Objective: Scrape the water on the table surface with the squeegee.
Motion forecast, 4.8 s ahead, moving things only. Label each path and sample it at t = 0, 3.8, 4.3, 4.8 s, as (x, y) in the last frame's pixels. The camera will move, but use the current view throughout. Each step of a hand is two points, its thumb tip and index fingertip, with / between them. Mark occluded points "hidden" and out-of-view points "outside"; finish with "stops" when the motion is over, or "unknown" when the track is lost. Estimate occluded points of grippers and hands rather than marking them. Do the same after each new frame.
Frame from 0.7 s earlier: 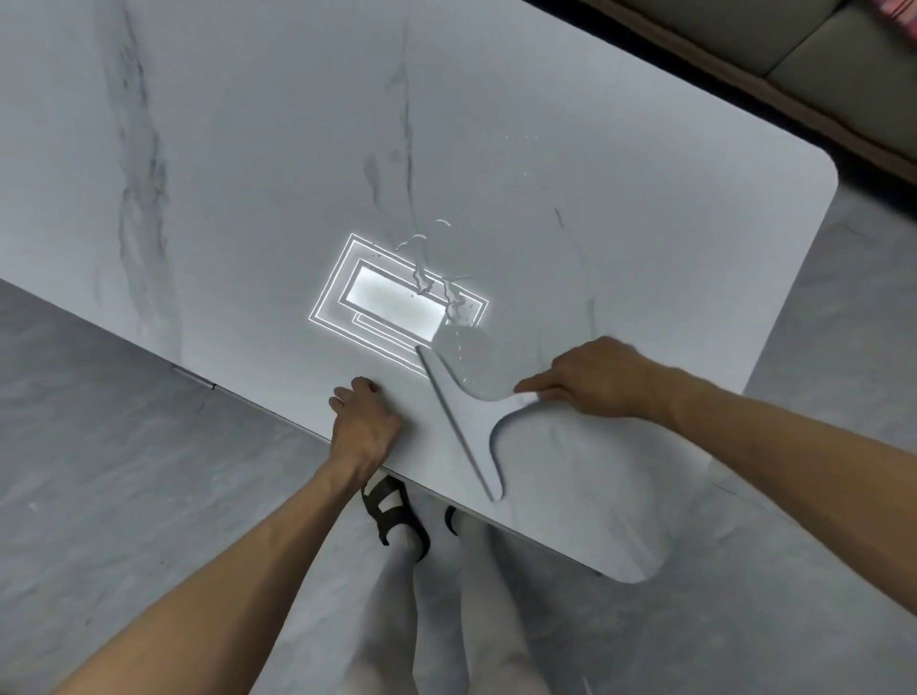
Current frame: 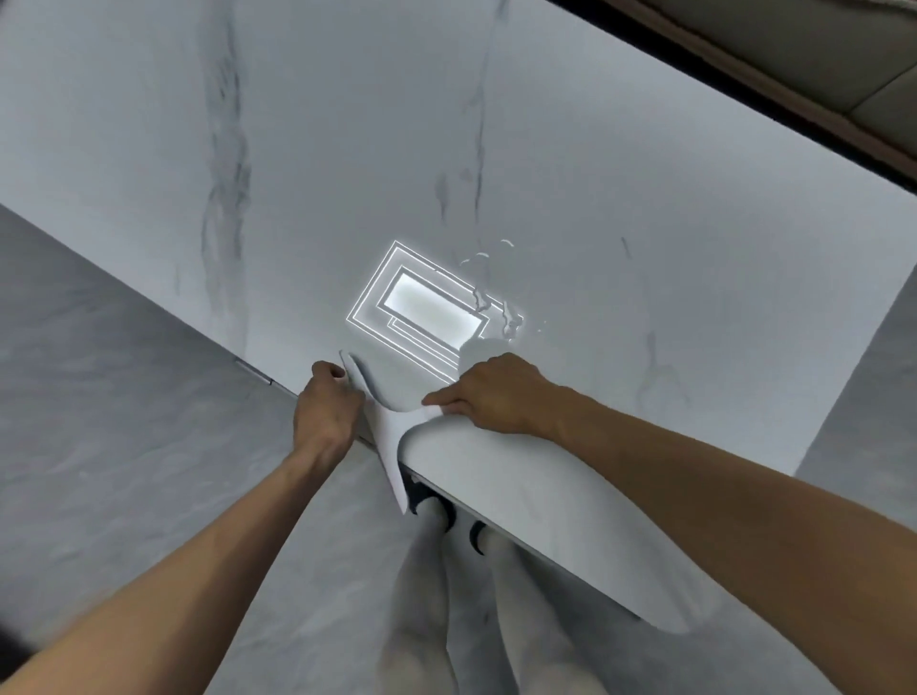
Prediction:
white squeegee with gray handle: (396, 423) outside (593, 138) (749, 62)
right hand: (447, 404)/(424, 401) (612, 29)/(604, 5) (656, 180)/(641, 159) (764, 97)/(757, 91)

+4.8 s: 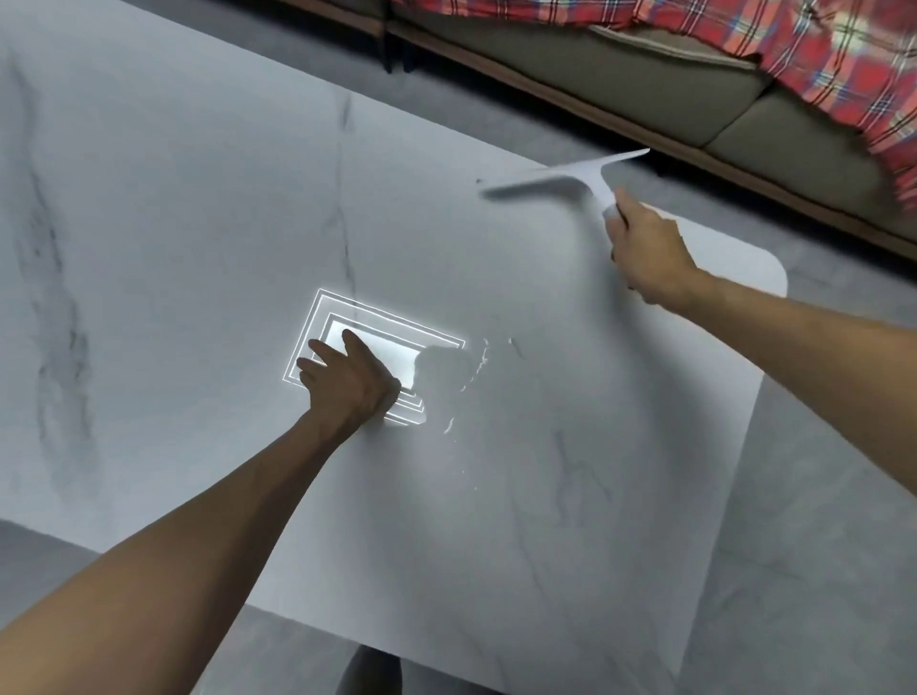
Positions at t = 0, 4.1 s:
white squeegee with gray handle: (590, 176) (503, 356)
left hand: (369, 380)/(341, 343) (388, 486)/(370, 443)
right hand: (610, 212)/(605, 198) (546, 419)/(539, 383)

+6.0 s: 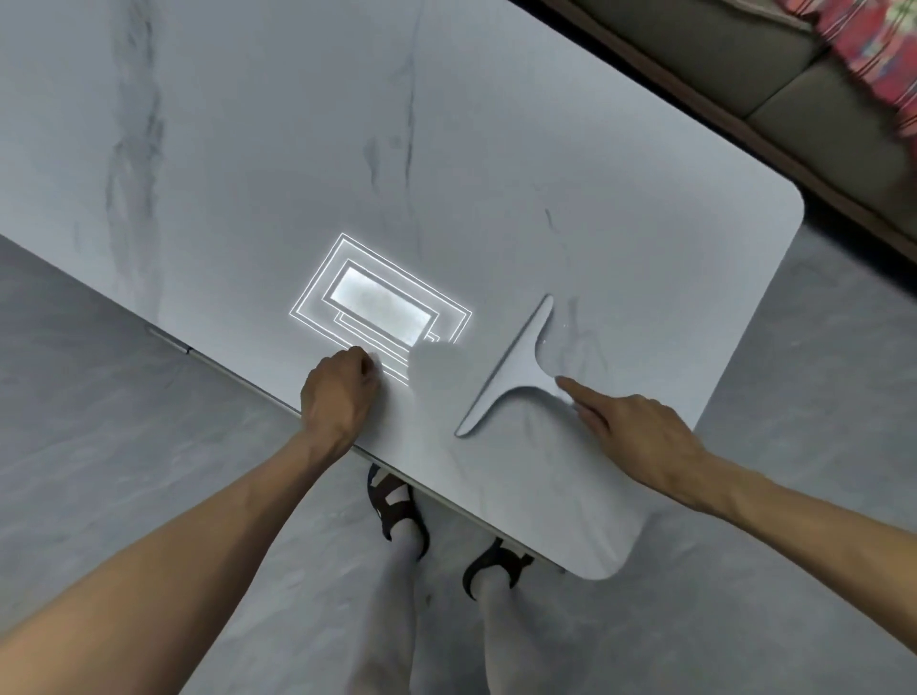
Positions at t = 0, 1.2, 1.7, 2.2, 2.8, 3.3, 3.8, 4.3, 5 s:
white squeegee with gray handle: (523, 371) (599, 410) (573, 274) (686, 259) (686, 351) (541, 386) (557, 484) (613, 506) (634, 511)
left hand: (364, 371)/(364, 376) (467, 456)/(456, 428) (483, 459)/(457, 414) (489, 455)/(459, 406) (483, 464)/(462, 417) (426, 484)/(416, 438) (439, 508)/(434, 465) (492, 530)/(495, 493) (509, 508)/(504, 467)
right hand: (582, 404)/(561, 373) (669, 432)/(637, 404) (614, 312)/(596, 284) (722, 288)/(703, 261) (712, 385)/(693, 349) (587, 434)/(568, 397) (625, 507)/(596, 471) (684, 505)/(648, 485) (689, 490)/(653, 483)

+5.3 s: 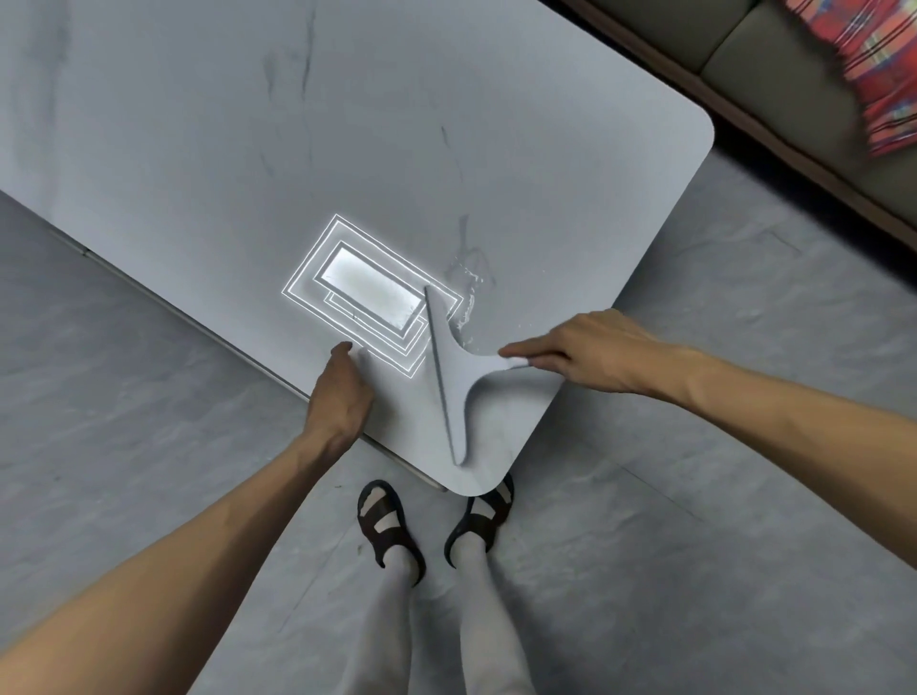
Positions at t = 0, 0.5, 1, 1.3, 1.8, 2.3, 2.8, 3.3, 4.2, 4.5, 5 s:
white squeegee with gray handle: (466, 368) (437, 307) (519, 248) (499, 191) (612, 219) (559, 264) (447, 161) (595, 218) (410, 241) (454, 326) (396, 309)
left hand: (350, 389)/(344, 345) (361, 356)/(352, 325) (416, 358)/(399, 320) (419, 362)/(401, 319) (425, 362)/(407, 318) (409, 365)/(411, 334) (370, 373)/(374, 335) (402, 381)/(403, 349) (335, 394)/(347, 368) (333, 406)/(347, 383) (297, 413)/(312, 388)
right hand: (517, 350)/(489, 340) (495, 308)/(471, 296) (572, 260)/(556, 235) (537, 221)/(526, 197) (643, 256)/(633, 234) (564, 319)/(549, 310) (478, 208)/(469, 184) (613, 246)/(601, 247) (448, 270)/(442, 250) (504, 357)/(497, 332) (436, 331)/(428, 307)

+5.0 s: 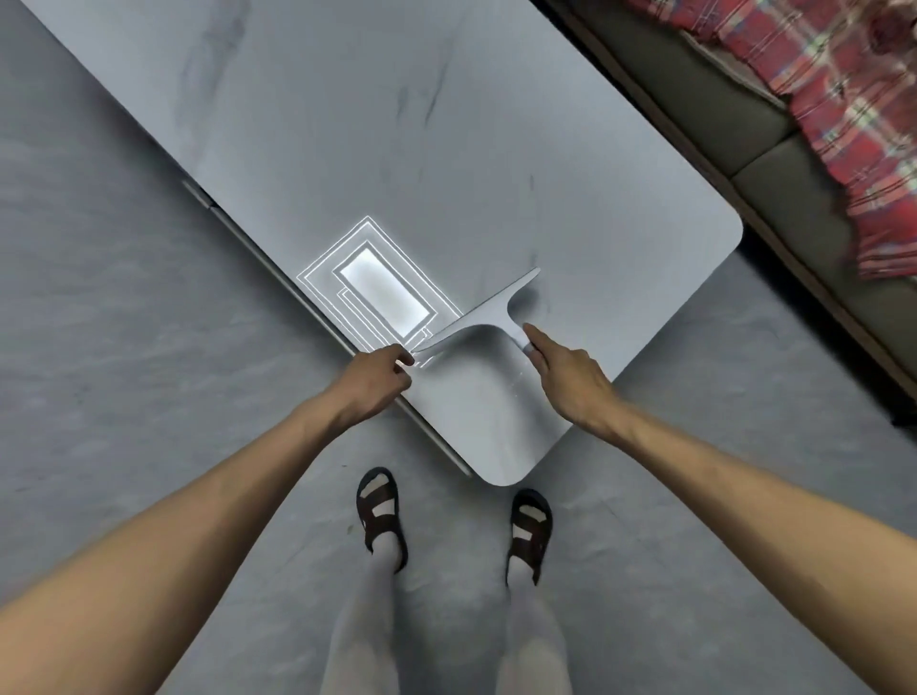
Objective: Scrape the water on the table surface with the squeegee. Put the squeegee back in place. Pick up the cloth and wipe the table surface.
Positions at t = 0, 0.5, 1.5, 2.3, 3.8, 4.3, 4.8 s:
white squeegee with gray handle: (494, 312) (467, 339) outside outside outside outside outside
left hand: (398, 377)/(407, 361) (427, 421)/(425, 405) outside outside outside outside outside
right hand: (526, 336)/(517, 316) (519, 360)/(496, 340) outside outside outside outside outside

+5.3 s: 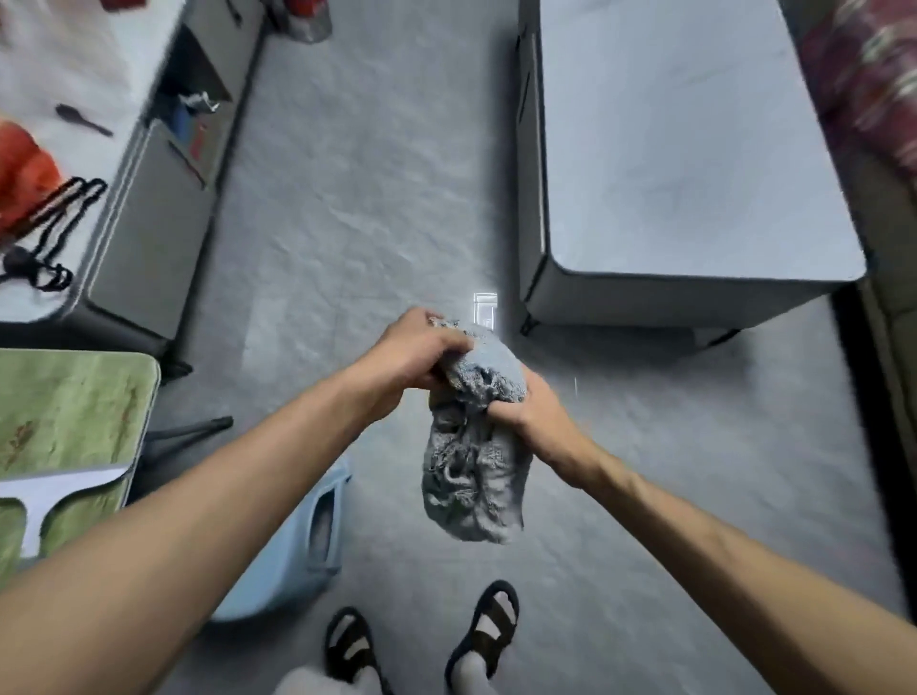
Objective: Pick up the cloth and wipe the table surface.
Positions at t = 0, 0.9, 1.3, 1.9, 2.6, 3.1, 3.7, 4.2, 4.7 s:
gray cloth: (474, 427) (764, 244) (734, 255) (661, 241) (627, 287) (761, 278) (807, 279) (646, 250) (592, 208)
left hand: (469, 346)/(463, 331) (632, 204)/(624, 199) (604, 209)/(579, 200) (570, 188)/(564, 193) (597, 211)/(577, 204) (675, 229)/(664, 220) (678, 236)/(666, 226) (591, 208)/(581, 197) (570, 205)/(562, 196)
right hand: (484, 419)/(476, 367) (780, 187)/(800, 187) (749, 198)/(764, 191) (638, 185)/(654, 172) (622, 271)/(608, 250) (750, 221)/(783, 218) (804, 225)/(837, 218) (664, 232)/(648, 202) (591, 197)/(588, 171)

